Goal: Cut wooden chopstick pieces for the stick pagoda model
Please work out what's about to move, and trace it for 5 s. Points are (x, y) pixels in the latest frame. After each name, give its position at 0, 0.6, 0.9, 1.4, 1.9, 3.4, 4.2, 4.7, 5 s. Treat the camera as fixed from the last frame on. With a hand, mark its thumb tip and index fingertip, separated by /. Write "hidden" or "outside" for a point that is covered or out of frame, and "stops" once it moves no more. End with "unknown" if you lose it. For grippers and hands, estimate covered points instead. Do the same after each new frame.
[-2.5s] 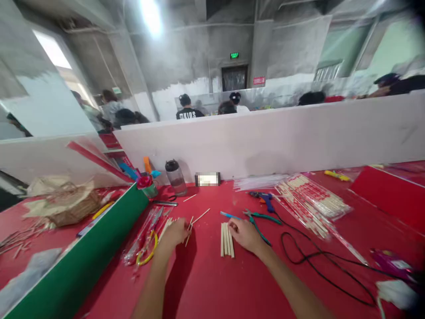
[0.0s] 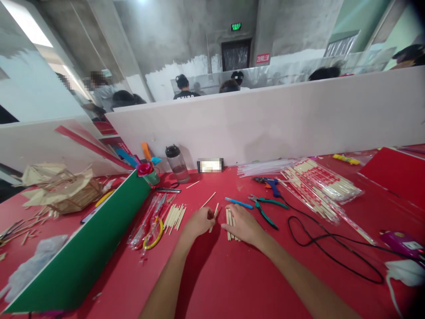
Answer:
short flat wooden stick piece: hidden (234, 213) (233, 206) (229, 211) (231, 210) (242, 202) (241, 203) (240, 204) (235, 209)
short thin wooden stick: (214, 217) (213, 214) (215, 218) (227, 214) (229, 213) (210, 225) (213, 213) (215, 211) (227, 214)
left hand: (215, 221)/(214, 220) (213, 220)/(212, 219) (213, 220)/(212, 224) (229, 210)/(227, 214) (230, 211)/(228, 215) (215, 213)/(214, 213) (211, 218)/(208, 220) (211, 217)/(212, 216) (229, 209)/(229, 208)
right hand: (224, 225)/(226, 212) (237, 216)/(233, 211) (233, 210)/(233, 208) (228, 213)/(227, 211) (229, 210)/(229, 210) (240, 201)/(239, 200) (240, 203)/(242, 204) (239, 204)/(239, 206) (233, 210)/(233, 209)

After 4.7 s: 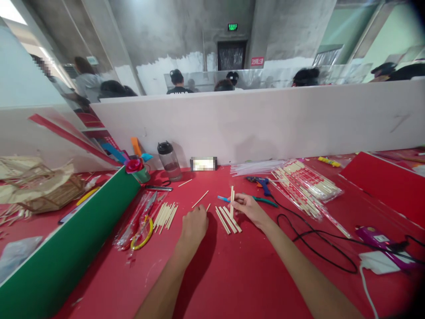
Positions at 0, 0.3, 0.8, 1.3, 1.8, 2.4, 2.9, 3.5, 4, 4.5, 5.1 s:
short flat wooden stick piece: (232, 203) (228, 207) (226, 210) (228, 208) (231, 203) (236, 200) (231, 203) (225, 212) (225, 212) (225, 208) (228, 204)
short thin wooden stick: (207, 210) (219, 213) (224, 214) (226, 211) (203, 216) stops
short thin wooden stick: hidden hidden hidden hidden hidden hidden (175, 206) (223, 214) (223, 214) (223, 211) (225, 207)
left hand: (203, 216)/(205, 214) (222, 208)/(222, 207) (225, 211)/(222, 208) (228, 215)/(228, 210) (178, 210)/(179, 207) (170, 213)/(170, 216) (177, 209)/(177, 212) (224, 210)/(222, 212) (226, 210)/(223, 211) (227, 211)/(224, 210) (224, 210)/(227, 207)
right hand: (232, 203)/(232, 204) (226, 208)/(226, 207) (224, 211)/(223, 211) (224, 209)/(225, 209) (230, 200)/(231, 203) (234, 197)/(235, 201) (230, 201)/(230, 204) (223, 211)/(221, 210) (224, 212)/(223, 211) (224, 210)/(223, 211) (225, 207)/(225, 207)

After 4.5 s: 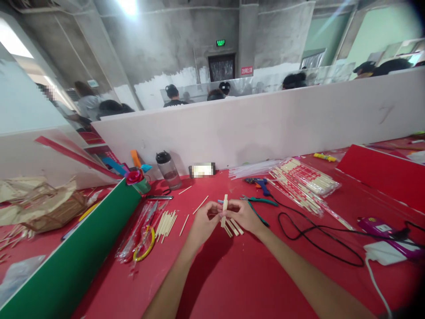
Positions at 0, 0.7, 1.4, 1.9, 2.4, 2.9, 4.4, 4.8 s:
short flat wooden stick piece: (224, 211) (226, 206) (228, 206) (228, 206) (229, 206) (229, 206) (219, 233) (220, 236)
short thin wooden stick: (184, 225) (184, 225) (169, 226) hidden hidden hidden hidden hidden
short thin wooden stick: hidden hidden hidden hidden (227, 212) (227, 212) (201, 204) (199, 213)
left hand: (226, 213)/(223, 213) (223, 212)/(226, 209) (170, 222)/(167, 212) (176, 213)/(177, 207) (225, 222)/(226, 204) (225, 223)/(230, 209) (197, 215)/(199, 212) (192, 223)/(196, 222)
right hand: (223, 213)/(223, 214) (224, 210)/(224, 210) (226, 207)/(227, 209) (226, 207)/(225, 208) (228, 204)/(227, 206) (229, 203)/(227, 205) (219, 230)/(214, 218) (239, 200)/(238, 196)

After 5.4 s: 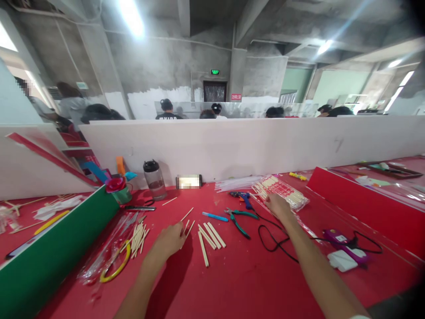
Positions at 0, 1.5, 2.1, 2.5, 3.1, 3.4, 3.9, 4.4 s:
short thin wooden stick: (187, 227) (190, 214) (194, 213) hidden hidden hidden hidden hidden
long wooden chopstick: hidden (232, 203) (220, 209) (199, 216) (178, 209) (177, 209) (192, 217) (196, 224)
long wooden chopstick: hidden (233, 203) (222, 209) (200, 218) (179, 210) (177, 211) (193, 219) (197, 226)
clear red-printed chopstick wrapper: hidden (232, 205) (223, 215) (212, 227) (217, 224) (253, 206) hidden hidden
left hand: (183, 233)/(182, 235) (187, 224)/(188, 222) (193, 219)/(194, 219) (196, 213)/(192, 215) (166, 204)/(162, 202) (163, 203)/(159, 203) (188, 210)/(185, 209) (191, 212)/(189, 209)
right hand: (266, 203)/(268, 204) (232, 195)/(229, 204) (222, 217)/(225, 228) (213, 228)/(216, 240) (219, 226)/(223, 236) (256, 205)/(255, 203) (222, 223)/(218, 221) (208, 245)/(205, 247)

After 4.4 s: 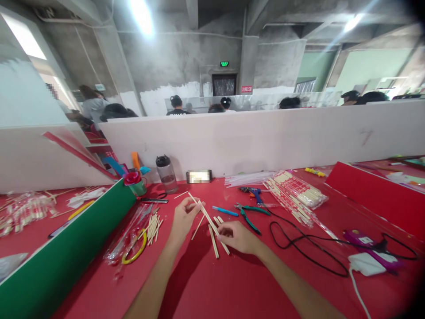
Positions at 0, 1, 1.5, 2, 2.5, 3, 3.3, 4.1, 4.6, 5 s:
short thin wooden stick: hidden (200, 203) (202, 204) (203, 205) (205, 205) (210, 210) (220, 217) (227, 218) stops
long wooden chopstick: (206, 216) (207, 211) (208, 210) (209, 211) (212, 212) (222, 205) (225, 206) (236, 202) stops
long wooden chopstick: (207, 218) (228, 206) (235, 212) (234, 211) (233, 206) stops
left hand: (201, 205)/(199, 202) (210, 210)/(207, 210) (211, 211)/(209, 212) (212, 213)/(210, 212) (213, 214)/(212, 213) (215, 215)/(216, 208) (222, 221)/(225, 213) (223, 227)/(227, 214) (222, 225)/(226, 215) (222, 225)/(224, 218)
right hand: (218, 237)/(216, 239) (237, 216)/(236, 216) (244, 219)/(243, 221) (244, 219)/(240, 218) (226, 225)/(223, 225) (222, 223)/(219, 221) (222, 223)/(219, 220) (232, 211)/(229, 212) stops

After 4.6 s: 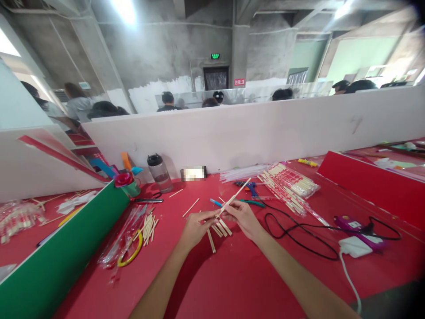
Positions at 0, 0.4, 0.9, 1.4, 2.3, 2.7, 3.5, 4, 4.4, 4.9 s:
long wooden chopstick: (234, 198) (233, 198) (233, 198) (231, 200) (224, 204) (198, 200) (195, 202) (207, 198) (210, 199) (212, 198)
short flat wooden stick piece: hidden hidden hidden hidden hidden (210, 222) (212, 215) stops
left hand: (217, 220)/(220, 211) (217, 221)/(219, 214) (219, 221)/(222, 215) (222, 220)/(221, 228) (218, 223)/(218, 232) (199, 210)/(201, 215) (199, 208)/(200, 209) (210, 213)/(211, 217) (213, 214)/(215, 215) (214, 216)/(213, 216)
right hand: (226, 207)/(224, 209) (226, 208)/(223, 210) (226, 208)/(224, 210) (221, 213)/(220, 215) (220, 210)/(219, 211) (214, 230)/(215, 230) (215, 219)/(212, 213) (210, 214)/(210, 210) (212, 211)/(210, 209) (213, 213)/(213, 211)

